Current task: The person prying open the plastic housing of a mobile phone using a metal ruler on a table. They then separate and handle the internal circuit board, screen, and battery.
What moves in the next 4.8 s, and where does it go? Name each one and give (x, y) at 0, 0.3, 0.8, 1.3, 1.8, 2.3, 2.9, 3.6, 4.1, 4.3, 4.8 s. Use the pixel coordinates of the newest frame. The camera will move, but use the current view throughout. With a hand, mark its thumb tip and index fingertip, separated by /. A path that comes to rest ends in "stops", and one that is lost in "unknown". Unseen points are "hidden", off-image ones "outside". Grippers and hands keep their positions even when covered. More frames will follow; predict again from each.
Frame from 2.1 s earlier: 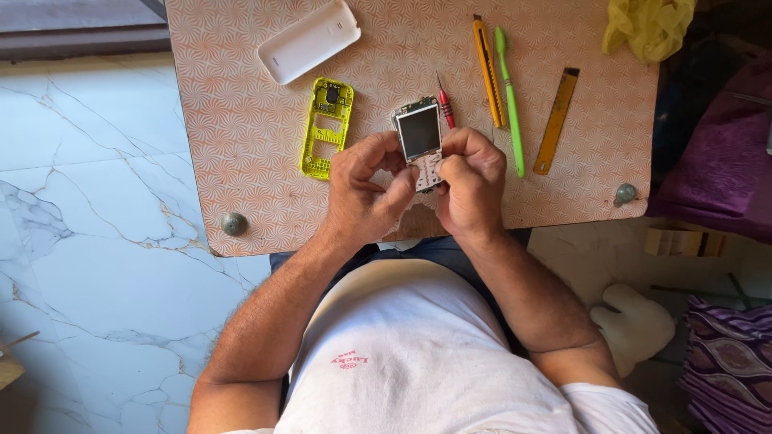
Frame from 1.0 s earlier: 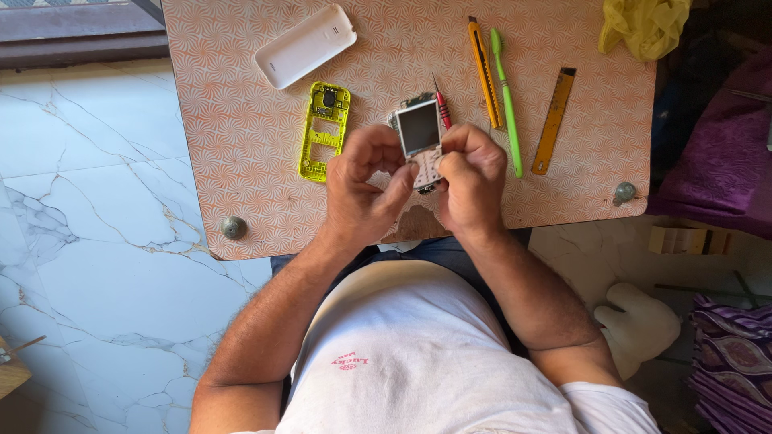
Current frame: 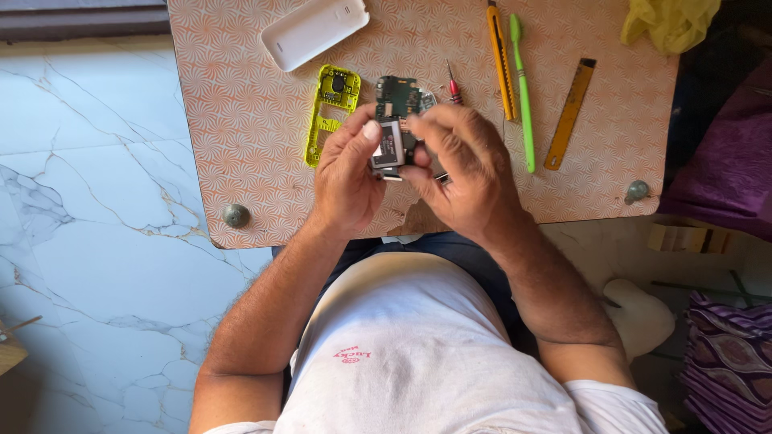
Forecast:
phone circuit board with screen: (394, 125) (399, 126) (392, 128) (392, 124) (392, 126) (395, 132) (396, 133) (398, 129) (390, 127) (394, 131) (404, 145)
black and white phone battery: (387, 143) (397, 141) (453, 132) (458, 140) hidden hidden hidden (508, 126) (474, 130) (446, 149) (435, 146)
left hand: (371, 131)/(396, 118) (376, 125)/(407, 103) (373, 130)/(399, 103) (375, 130)/(398, 101) (376, 132)/(400, 103) (379, 138)/(405, 110) (380, 139)/(405, 111) (390, 141)/(406, 110) (424, 169)/(405, 115) (437, 178)/(403, 111) (431, 166)/(417, 124)
right hand: (398, 175)/(409, 124) (394, 172)/(402, 113) (458, 121)/(460, 84) (467, 109)/(446, 101) (584, 413)/(520, 412) (597, 417)/(540, 417) (603, 425)/(535, 418) (548, 126)/(502, 116) (498, 134)/(475, 105) (445, 151)/(448, 111) (448, 150)/(447, 132)

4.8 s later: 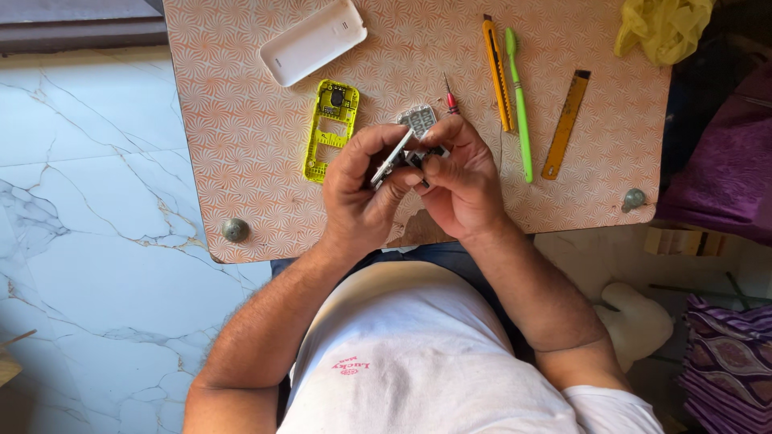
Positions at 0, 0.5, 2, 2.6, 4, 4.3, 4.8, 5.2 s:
phone circuit board with screen: (392, 157) (370, 149) (388, 163) (381, 158) (375, 146) (379, 148) (392, 145) (398, 152)
black and white phone battery: (423, 157) (420, 160) (427, 162) (424, 163) (466, 132) (459, 136) (457, 152) (466, 150)
left hand: (419, 177)/(405, 136) (405, 170)/(385, 118) (416, 170)/(402, 142) (411, 168)/(398, 135) (323, 128)/(397, 112) (333, 129)/(400, 120) (365, 141)/(395, 116) (392, 166)/(399, 116)
right hand: (436, 161)/(435, 143) (445, 142)/(426, 139) (428, 169)/(411, 142) (432, 154)/(395, 126) (456, 126)/(478, 76) (453, 136)/(477, 100) (461, 135)/(468, 118) (465, 153)/(468, 140)

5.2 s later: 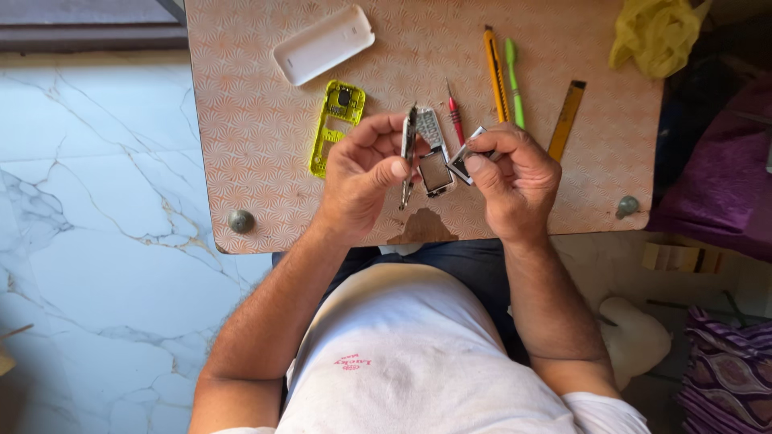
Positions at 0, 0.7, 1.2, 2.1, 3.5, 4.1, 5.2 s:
phone circuit board with screen: (408, 154) (415, 156) (416, 158) (409, 153) (409, 240) (411, 308) (409, 158)
black and white phone battery: (472, 156) (473, 159) (471, 158) (458, 144) (442, 211) (432, 285) (429, 147)
left hand: (402, 167)/(408, 122) (417, 178)/(417, 128) (420, 178)/(418, 130) (392, 141)/(408, 137) (397, 232)/(410, 230) (403, 303)/(412, 300) (396, 155)/(412, 152)
right hand: (470, 159)/(474, 147) (466, 150)/(479, 118) (465, 149)/(477, 117) (473, 144)/(481, 117) (440, 209)/(442, 179) (429, 285)/(432, 266) (415, 176)/(429, 122)

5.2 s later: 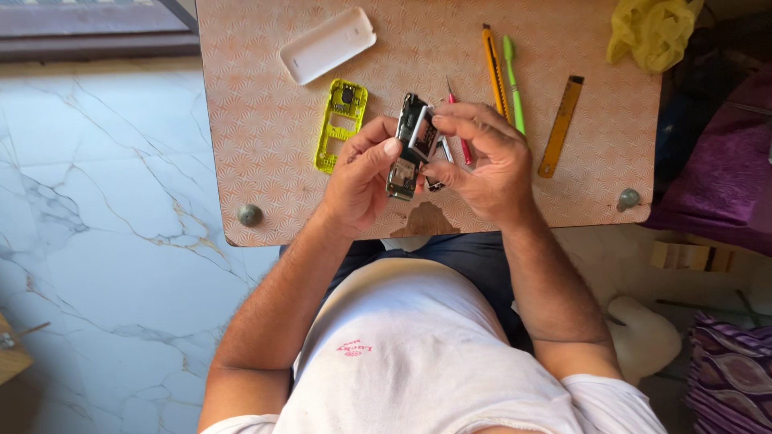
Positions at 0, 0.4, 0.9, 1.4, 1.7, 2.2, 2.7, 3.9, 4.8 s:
black and white phone battery: (425, 133) (424, 134) (423, 133) (421, 141) (417, 144) (415, 149) (413, 149) (413, 153) (415, 157)
right hand: (411, 164)/(424, 106) (407, 167)/(416, 119) (407, 163)/(416, 118) (404, 172)/(420, 126) (400, 174)/(415, 131) (394, 185)/(407, 135) (401, 184)/(410, 143) (412, 188)/(420, 157) (419, 197)/(431, 148)

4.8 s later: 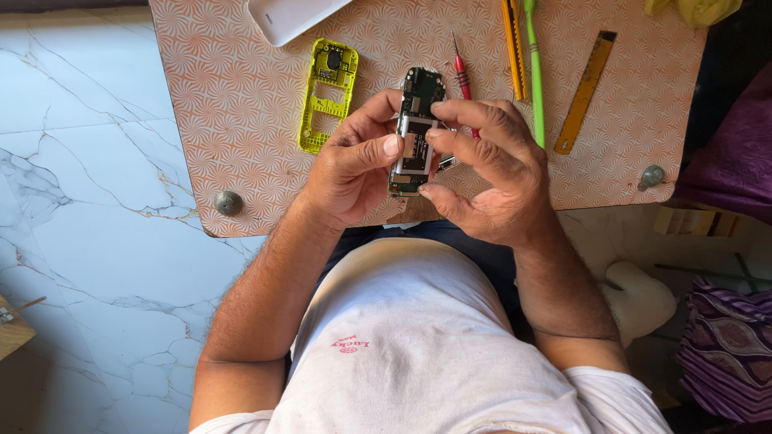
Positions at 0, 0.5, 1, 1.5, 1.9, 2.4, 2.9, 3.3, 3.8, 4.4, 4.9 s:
phone circuit board with screen: (415, 131) (415, 132) (416, 134) (417, 133) (417, 134) (418, 134) (418, 133) (418, 132) (423, 132) (407, 132) (406, 113)
left hand: (392, 142)/(417, 110) (394, 146)/(414, 108) (399, 149)/(416, 110) (399, 147)/(418, 110) (398, 151)/(418, 108) (400, 150)/(418, 109) (401, 149)/(420, 109) (403, 148)/(420, 108) (393, 143)/(422, 112) (402, 148)/(398, 120) (412, 135)/(370, 135)
right hand: (421, 189)/(434, 137) (424, 184)/(441, 136) (425, 179)/(441, 133) (427, 176)/(438, 132) (427, 172)/(444, 127) (430, 180)/(439, 134) (428, 177)/(439, 133) (428, 176)/(434, 131) (429, 169)/(460, 112) (412, 174)/(471, 81) (447, 159)/(432, 101)

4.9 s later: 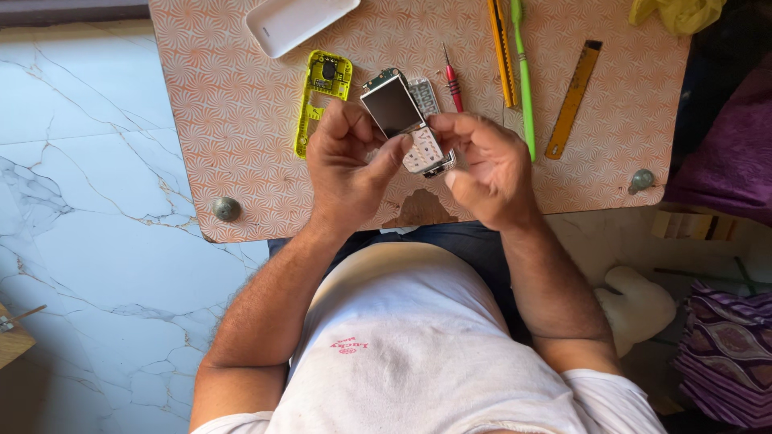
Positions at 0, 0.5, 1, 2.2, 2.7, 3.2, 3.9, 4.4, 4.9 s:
left hand: (408, 141)/(368, 142) (413, 149)/(374, 144) stops
right hand: (441, 163)/(426, 109) (427, 136)/(416, 120) (426, 132)/(421, 128) (426, 130)/(424, 130) (428, 132)/(425, 131) (425, 133)/(424, 131) (436, 147)/(427, 136) (433, 143)/(426, 136) (428, 139)/(424, 134)

